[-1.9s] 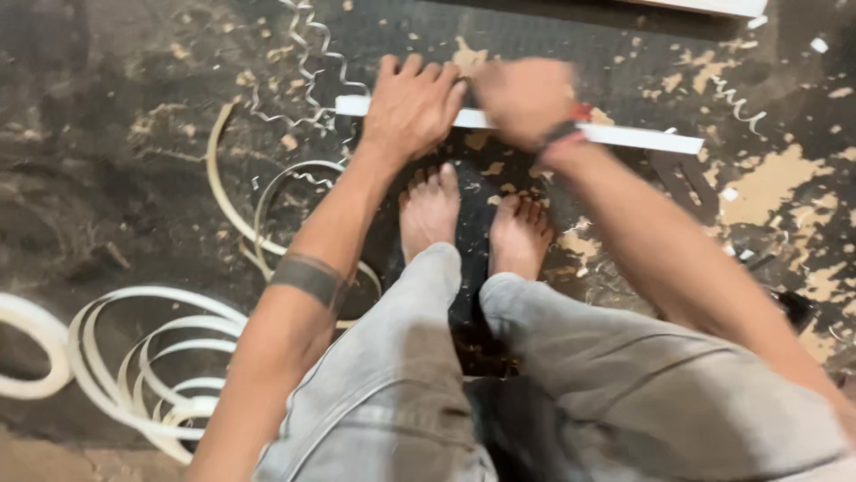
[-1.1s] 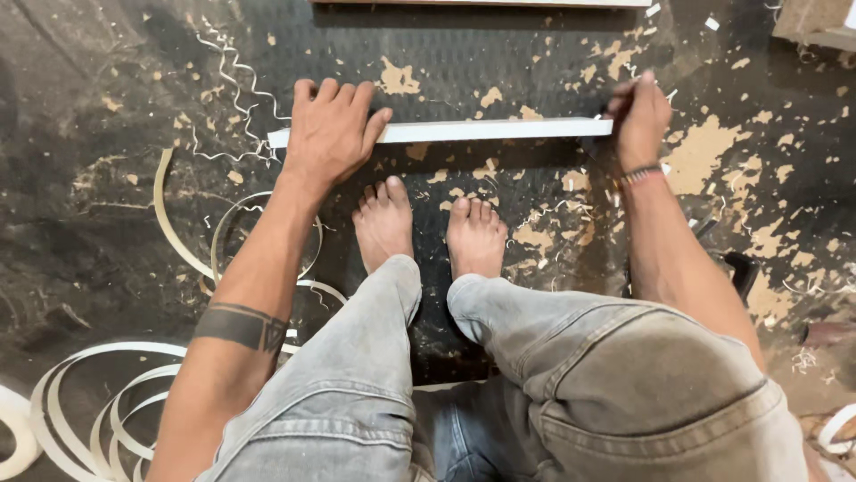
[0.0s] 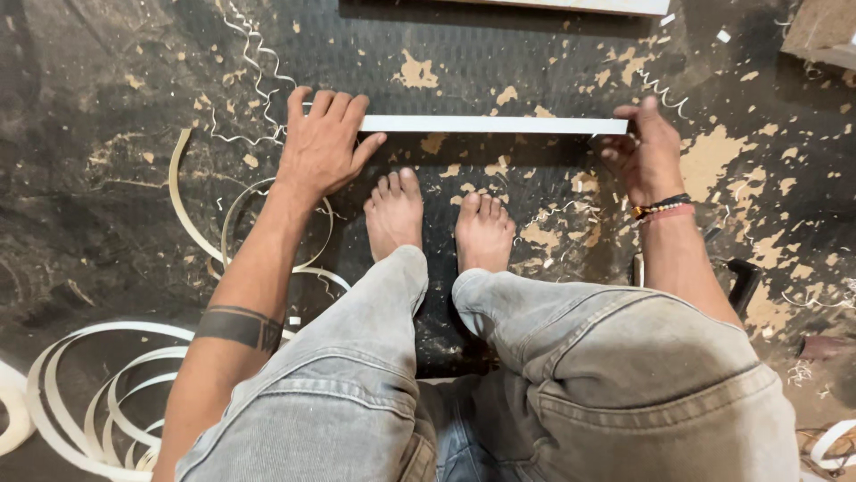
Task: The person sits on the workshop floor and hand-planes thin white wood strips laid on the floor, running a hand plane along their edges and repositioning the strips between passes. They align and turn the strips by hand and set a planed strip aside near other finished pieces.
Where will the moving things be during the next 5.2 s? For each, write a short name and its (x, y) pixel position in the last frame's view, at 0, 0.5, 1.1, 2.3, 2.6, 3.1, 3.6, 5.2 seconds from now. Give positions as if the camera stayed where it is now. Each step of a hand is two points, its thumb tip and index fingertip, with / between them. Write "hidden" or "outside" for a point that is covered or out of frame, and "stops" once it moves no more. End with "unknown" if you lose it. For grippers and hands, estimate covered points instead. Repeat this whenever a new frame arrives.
marble-patterned white board: (461, 125) (461, 123) (460, 126) (404, 123) (397, 139) (413, 166) (408, 166) (501, 159)
flat dark plane blade: hidden hidden hidden hidden (603, 142) (581, 152) (569, 161) outside
left hand: (382, 135)/(361, 101) (380, 141)/(362, 99) (353, 135)/(362, 98) (286, 115)/(241, 73) (273, 163)/(245, 141) (291, 162)/(270, 140) (289, 159)/(265, 135) (418, 164)/(384, 112)
right hand: (642, 110)/(621, 118) (572, 79)/(573, 74) (564, 112)/(573, 78) (557, 102)/(591, 49) (597, 160)/(622, 146) (590, 160)/(597, 140) (574, 151)/(572, 140) outside

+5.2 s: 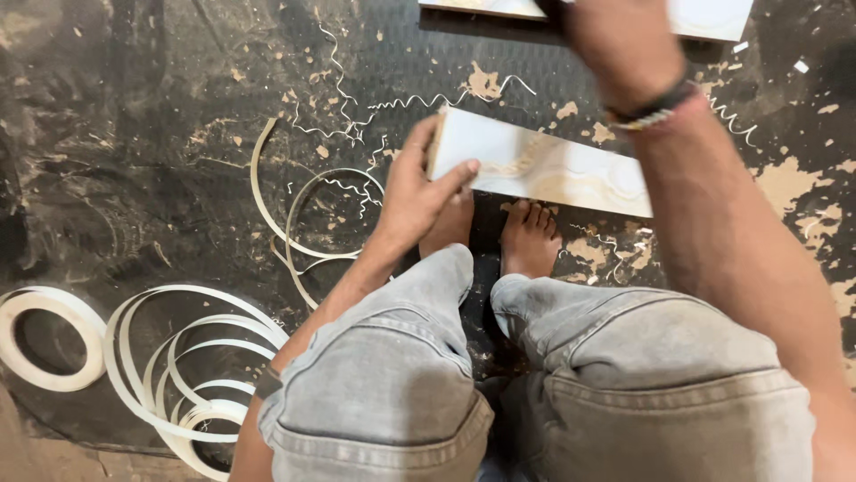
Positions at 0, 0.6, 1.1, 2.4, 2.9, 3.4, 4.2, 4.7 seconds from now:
marble-patterned white board: (555, 166) (497, 164) (804, 146) hidden hidden hidden hidden hidden
marble-patterned white board: (548, 8) (548, 8) (548, 8) (525, 3) (527, 112) (521, 125) (510, 126) (497, 126)
curled white edge-banding strip: (292, 245) (292, 245) (292, 245) (333, 253) (285, 205) (178, 96) (307, 98) (284, 94)
flat dark plane blade: (555, 13) (665, 232) stops
left hand: (475, 164)/(449, 114) (385, 120)/(386, 108) (394, 143)/(400, 126) (299, 179)/(303, 155) unknown
right hand: outside/(549, 5) (563, 212)/(592, 145) (796, 141)/(760, 146) (572, 56)/(582, 7) (603, 141)/(599, 127) (559, 139)/(551, 118) (552, 138)/(556, 118) (631, 146)/(626, 137)

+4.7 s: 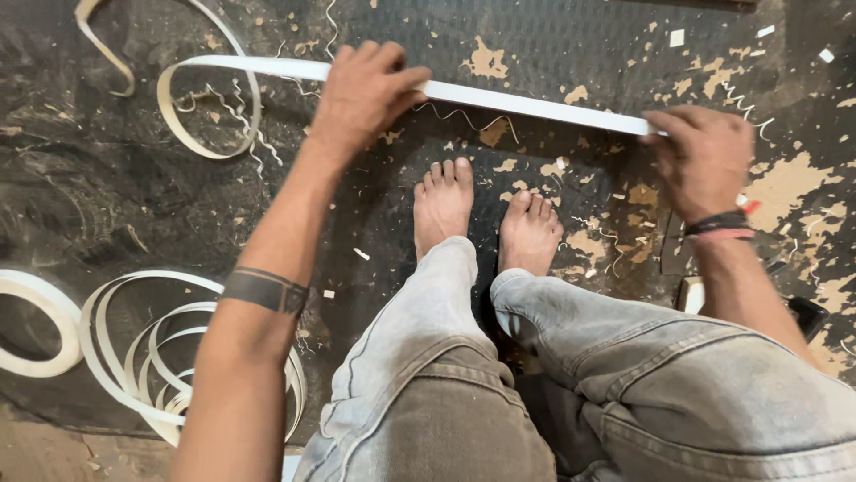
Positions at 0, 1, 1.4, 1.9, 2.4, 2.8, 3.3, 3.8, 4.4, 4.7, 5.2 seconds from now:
marble-patterned white board: (515, 111) (482, 114) (491, 120) (481, 119) (483, 117) (464, 116) (486, 117) (477, 116) stops
curled white edge-banding strip: (274, 67) (282, 88) (321, 94) (307, 95) (288, 95) (280, 97) (282, 95) (276, 96) (272, 93) stops
black-handled clothes iron: (796, 315) (796, 315) (796, 315) (758, 319) (713, 194) (663, 137) (543, 116) (688, 122) (503, 108) (678, 120) (561, 113)
left hand: (425, 99)/(425, 74) (583, 132)/(602, 107) (573, 133)/(572, 123) (576, 128)/(577, 113) (577, 124)/(578, 113) (571, 123)/(566, 115) (457, 117)/(455, 109) (457, 114)/(455, 107) (389, 107)/(392, 82) (390, 106)/(392, 91) (385, 106)/(388, 89)
right hand: (653, 135)/(649, 124) (640, 130)/(637, 121) (759, 192)/(781, 174) (792, 319)/(789, 322) (772, 155)/(738, 154) (709, 75)/(703, 94) (547, 54)/(554, 56) (739, 69)/(732, 74) (487, 63)/(494, 56) (708, 63)/(701, 64) (568, 57)/(574, 50)

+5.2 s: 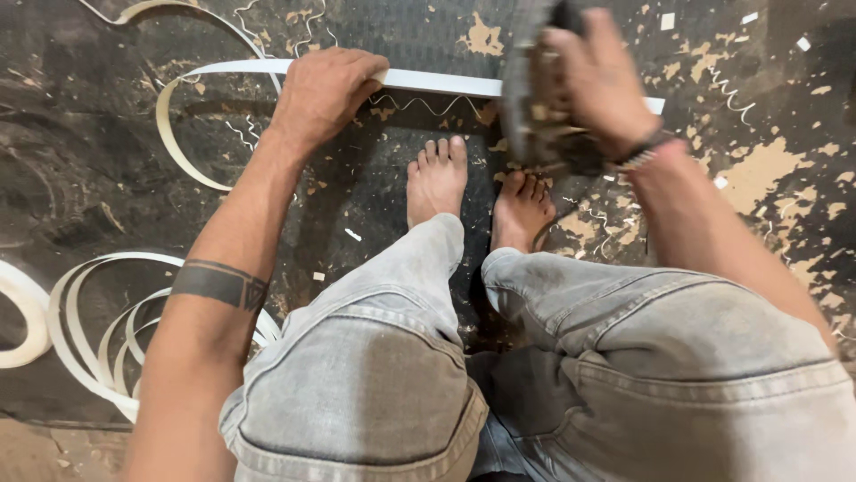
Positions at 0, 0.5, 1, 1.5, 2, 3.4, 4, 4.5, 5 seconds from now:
marble-patterned white board: (468, 91) (464, 93) (580, 121) (589, 120) (589, 122) (614, 119) (614, 119) (614, 119) (594, 119)
curled white edge-banding strip: (254, 66) (243, 68) (299, 82) (302, 83) (302, 95) (288, 95) (278, 107) (244, 177) (248, 140)
black-handled clothes iron: (548, 91) (521, 88) (744, 126) (566, 108) (580, 116) (493, 102) (486, 101) (481, 103) (652, 123)
left hand: (375, 83)/(378, 67) (357, 83)/(359, 72) (491, 111)/(492, 97) (463, 107)/(456, 89) (459, 106)/(453, 83) (446, 92)/(438, 82) (450, 84)/(441, 78) (353, 117)/(342, 90) (457, 102)/(459, 89)
right hand: (555, 40)/(560, 34) (516, 51)/(521, 42) (795, 96)/(795, 99) (581, 73)/(588, 63) (598, 78)/(604, 65) (508, 62)/(522, 50) (501, 60)/(516, 44) (491, 64)/(504, 53) (688, 99)/(698, 91)

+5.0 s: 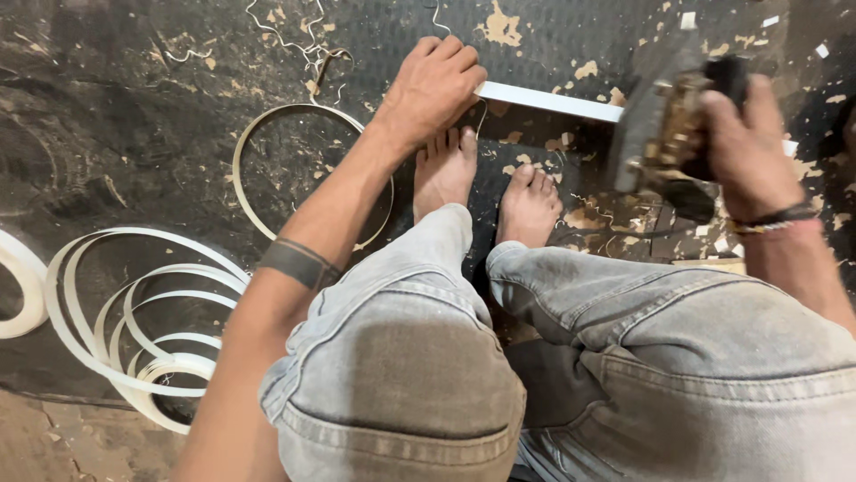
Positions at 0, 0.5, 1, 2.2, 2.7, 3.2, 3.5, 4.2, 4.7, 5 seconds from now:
marble-patterned white board: (615, 116) (639, 128) (637, 119) (614, 117) (622, 120) (635, 124) (639, 124) (650, 122) (583, 112) (575, 114)
black-handled clothes iron: (671, 123) (716, 133) (543, 106) (665, 130) (643, 131) (625, 126) (783, 170) (761, 284) stops
left hand: (476, 92)/(479, 79) (486, 88)/(489, 72) (466, 95)/(467, 70) (472, 99)/(477, 77) (467, 98)/(471, 79) (466, 103)/(467, 84) (469, 103)/(467, 83) (492, 104)/(492, 84) (538, 136)/(581, 72) (441, 114)/(444, 63)
right hand: (707, 102)/(717, 94) (758, 114)/(769, 106) (550, 76)/(563, 63) (690, 102)/(704, 88) (665, 109)/(676, 94) (622, 100)/(630, 85) (823, 134)/(831, 123) (772, 261)/(794, 267) (555, 113)/(563, 84) (540, 120)/(558, 104)

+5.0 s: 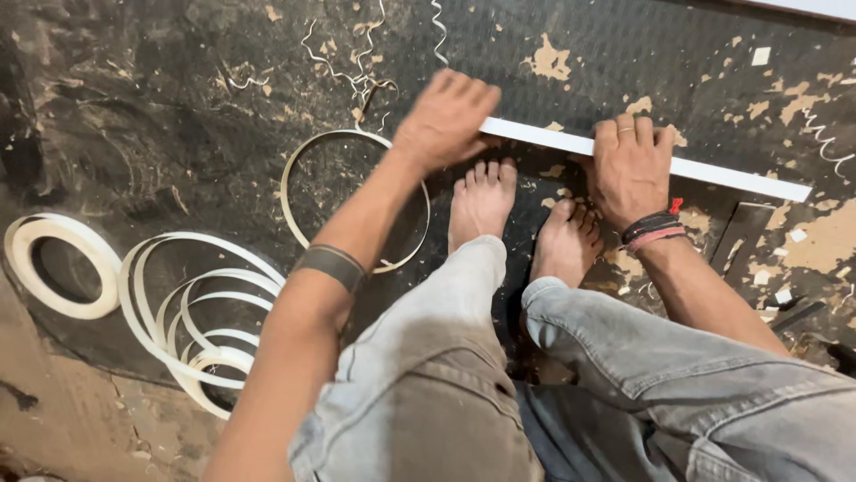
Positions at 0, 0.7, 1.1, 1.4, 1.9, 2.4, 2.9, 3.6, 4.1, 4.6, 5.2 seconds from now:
marble-patterned white board: (622, 154) (615, 170) (604, 169) (599, 168) (603, 171) (593, 165) (581, 161) (575, 160) (574, 159) (587, 159) (585, 163)
left hand: (482, 142)/(488, 93) (507, 96)/(494, 97) (516, 99)/(496, 102) (519, 102)/(501, 104) (508, 103)/(487, 111) (587, 171)/(616, 134) (455, 144)/(469, 96) (458, 144)/(456, 111) (457, 142)/(458, 109) (527, 148)/(545, 125) (513, 155)/(526, 139)
right hand: (584, 155)/(604, 139) (533, 117)/(553, 135) (737, 139)/(718, 172) (577, 112)/(564, 105) (744, 132)/(732, 173) (623, 126)/(630, 134) (685, 136)/(689, 139) (752, 204)/(765, 208) (768, 196)/(770, 191) (549, 155)/(568, 115) (743, 211)/(713, 205)

